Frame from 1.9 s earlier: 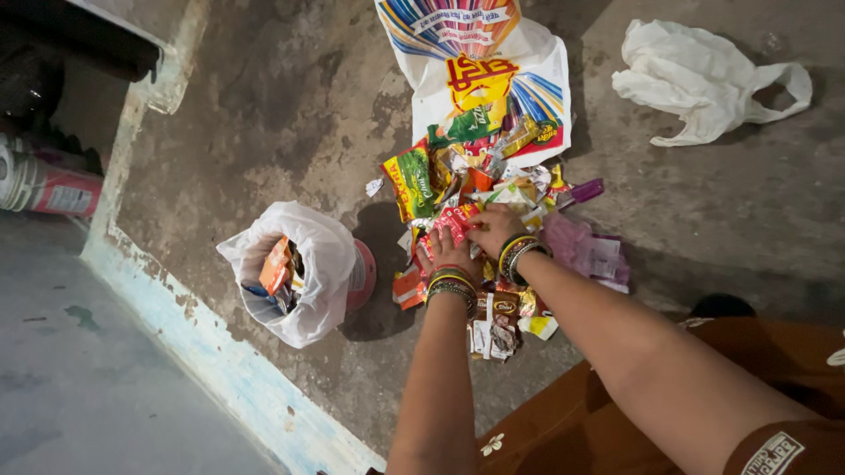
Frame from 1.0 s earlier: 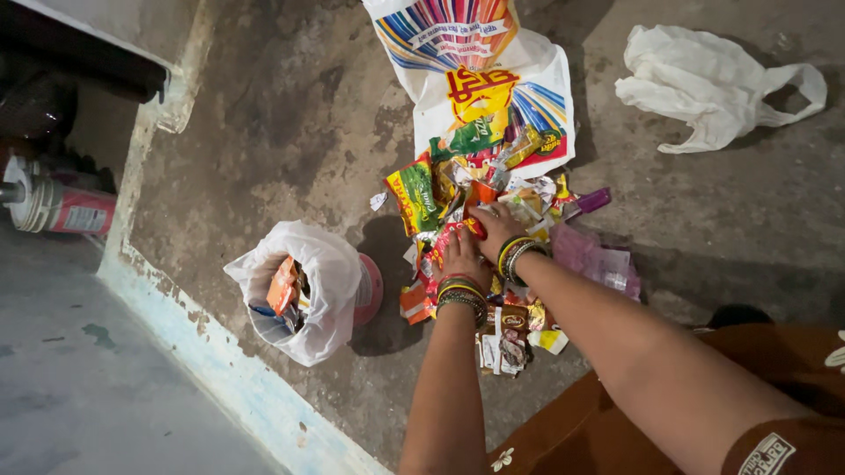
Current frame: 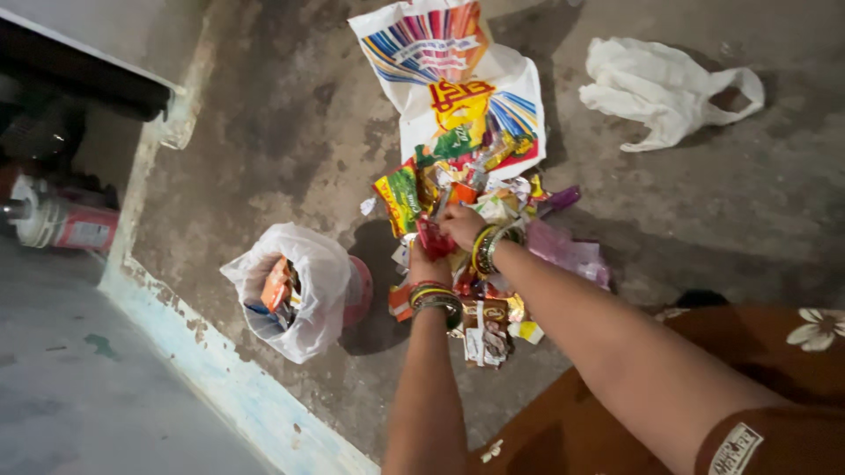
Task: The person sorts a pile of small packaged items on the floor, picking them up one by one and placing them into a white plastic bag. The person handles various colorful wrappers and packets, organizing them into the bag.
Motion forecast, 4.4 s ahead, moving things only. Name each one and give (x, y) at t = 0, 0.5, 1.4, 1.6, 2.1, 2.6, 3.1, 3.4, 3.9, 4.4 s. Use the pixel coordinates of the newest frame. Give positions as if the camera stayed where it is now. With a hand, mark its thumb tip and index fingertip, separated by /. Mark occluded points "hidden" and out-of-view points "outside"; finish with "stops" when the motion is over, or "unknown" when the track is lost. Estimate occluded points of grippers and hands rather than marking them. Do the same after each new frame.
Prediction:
red snack wrapper: (433, 237) (417, 226) (434, 227) (428, 227) (421, 257) (430, 277) (364, 295) (353, 309) (297, 306) (270, 317)
left hand: (444, 248)/(429, 224) (414, 242)/(408, 230) (434, 245)/(422, 236) (432, 243)/(417, 240) (409, 266)/(408, 257) (431, 291)/(417, 265) (367, 314)/(350, 292) (351, 343)/(338, 325) (310, 343)/(286, 331) (252, 350)/(247, 335)
right hand: (440, 226)/(440, 225) (454, 209)/(453, 208) (441, 240)/(434, 212) (431, 237)/(432, 220) (417, 238)/(409, 224) (439, 266)/(430, 232) (378, 321)/(377, 311) (363, 316)/(363, 309) (299, 306)/(303, 312) (265, 303)/(273, 300)

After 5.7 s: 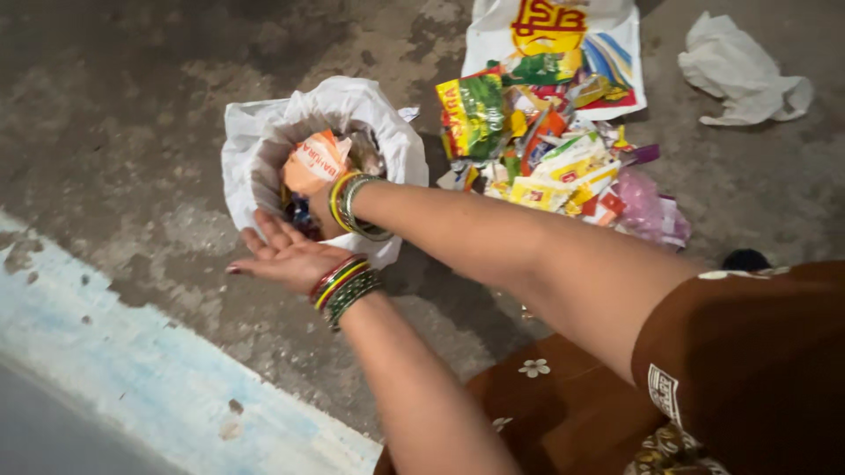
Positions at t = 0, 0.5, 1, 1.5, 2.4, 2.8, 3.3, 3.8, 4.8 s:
crumpled pink plastic bag: (639, 202) (639, 202) (639, 202) (639, 202) (639, 202) (639, 202) (639, 202) (639, 202) (613, 198)
left hand: (229, 270)/(243, 228) (228, 254)/(244, 221) (235, 251)/(249, 216) (236, 242)/(252, 214) (449, 202)/(404, 176) (528, 227)/(485, 193) (598, 239)/(560, 203) (614, 242)/(573, 216) (575, 228)/(554, 223)
right hand: (316, 219)/(294, 194) (305, 232)/(325, 230) (317, 231)/(286, 188) (322, 233)/(300, 179) (488, 218)/(467, 155) (538, 207)/(535, 147) (575, 211)/(581, 171) (591, 224)/(593, 197) (589, 219)/(592, 206)

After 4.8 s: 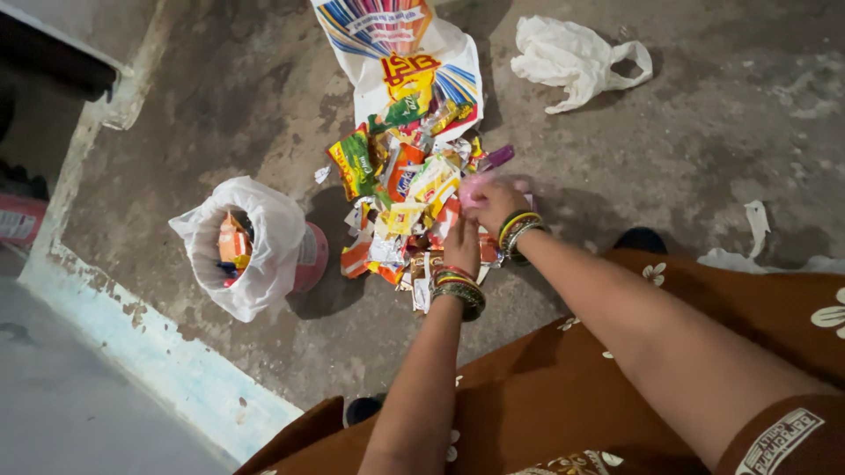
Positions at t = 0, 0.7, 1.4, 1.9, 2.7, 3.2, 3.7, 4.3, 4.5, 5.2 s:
crumpled pink plastic bag: (478, 191) (369, 235) (314, 235) (255, 246) (166, 253) (189, 271) (207, 282) stops
left hand: (469, 223)/(465, 220) (357, 226)/(360, 208) (321, 244)/(293, 219) (233, 256)/(253, 231) (143, 347)/(168, 302) (159, 345)/(183, 305) (168, 343)/(194, 305) (231, 291)/(250, 269) (327, 264)/(296, 253) (365, 268)/(371, 267)
right hand: (471, 214)/(478, 200) (379, 229)/(385, 220) (338, 239)/(341, 196) (295, 268)/(253, 241) (216, 268)/(174, 249) (220, 291)/(200, 273) (250, 297)/(213, 288) (297, 304)/(265, 285) (315, 295)/(286, 267) (373, 272)/(369, 262)

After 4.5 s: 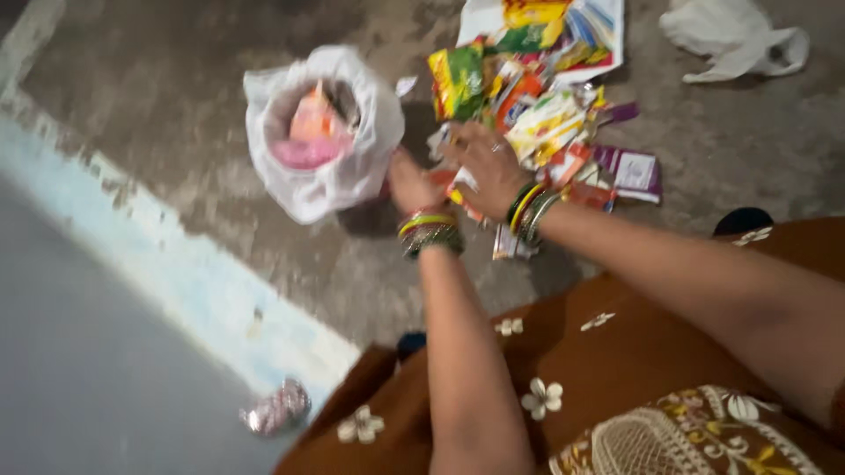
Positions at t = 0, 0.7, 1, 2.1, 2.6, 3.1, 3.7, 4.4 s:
red-brown packet with blue logo: (590, 197) (590, 197) (585, 196) (570, 195) (543, 148) (485, 119) (423, 130) (332, 92)
left hand: (429, 169)/(399, 148) (509, 172)/(497, 178) (564, 215)/(544, 211) (556, 216)/(535, 197) (513, 151)/(512, 144) (464, 137)/(468, 135) (409, 150)/(409, 144) (326, 113)/(318, 99)
right hand: (457, 186)/(440, 143) (510, 180)/(506, 169) (558, 203)/(556, 196) (574, 177)/(568, 176) (559, 127)/(554, 119) (500, 125)/(505, 96) (446, 146)/(439, 118) (357, 111)/(334, 46)

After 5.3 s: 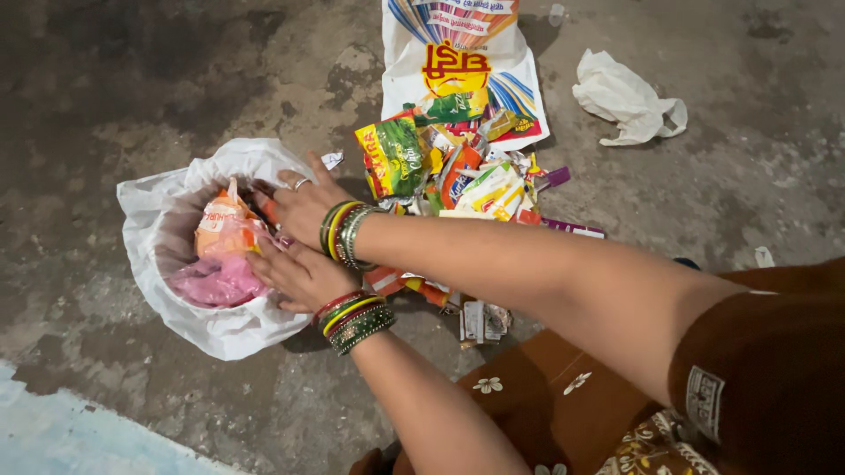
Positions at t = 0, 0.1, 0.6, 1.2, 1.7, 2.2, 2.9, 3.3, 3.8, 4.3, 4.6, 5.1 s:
red-brown packet with blue logo: (265, 206) (288, 213) stops
purple packet with white label: (576, 231) (576, 231) (576, 231) (576, 231) (576, 231) (576, 231) (557, 236) (546, 238) (514, 222) (525, 206) (539, 213) (546, 219)
left hand: (289, 245)/(257, 238) (291, 242)/(258, 235) (310, 233)/(269, 227) (358, 253)/(317, 249) (471, 249)/(435, 235) (518, 260)/(497, 241) (576, 265)/(551, 246) (565, 258)/(544, 242) (490, 219)/(473, 210) (491, 210)/(491, 205) (485, 209)/(490, 202) (500, 219)/(493, 198)
right hand: (278, 221)/(257, 193) (294, 240)/(293, 232) (296, 252)/(262, 212) (427, 307)/(399, 260) (498, 270)/(498, 222) (497, 243)/(490, 217) (542, 249)/(550, 225) (531, 255)/(545, 249) (506, 230)/(500, 227) (496, 221)/(499, 178) (519, 214)/(504, 204) (530, 243)/(510, 208)

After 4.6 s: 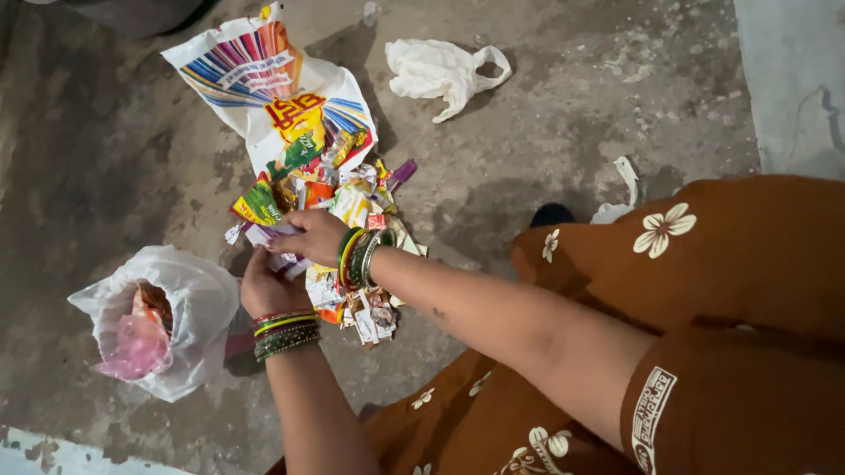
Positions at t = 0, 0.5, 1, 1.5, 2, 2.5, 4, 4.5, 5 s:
purple packet with white label: (275, 245) (231, 268) (200, 336) (176, 341) (120, 374) (83, 341) hidden hidden hidden
left hand: (259, 248)/(271, 236) (239, 265)/(236, 247) (226, 311)/(221, 299) (196, 347)/(165, 321) (158, 362)/(135, 348) (131, 352)/(111, 345) (122, 328)/(118, 328) (123, 326)/(114, 322) (127, 327)/(113, 323)
right hand: (271, 248)/(273, 238) (262, 278)/(236, 255) (212, 331)/(202, 318) (206, 325)/(181, 291) (144, 359)/(122, 351) (107, 306)/(81, 288) (103, 327)/(97, 326) (86, 329)/(64, 326) (165, 309)/(142, 307)

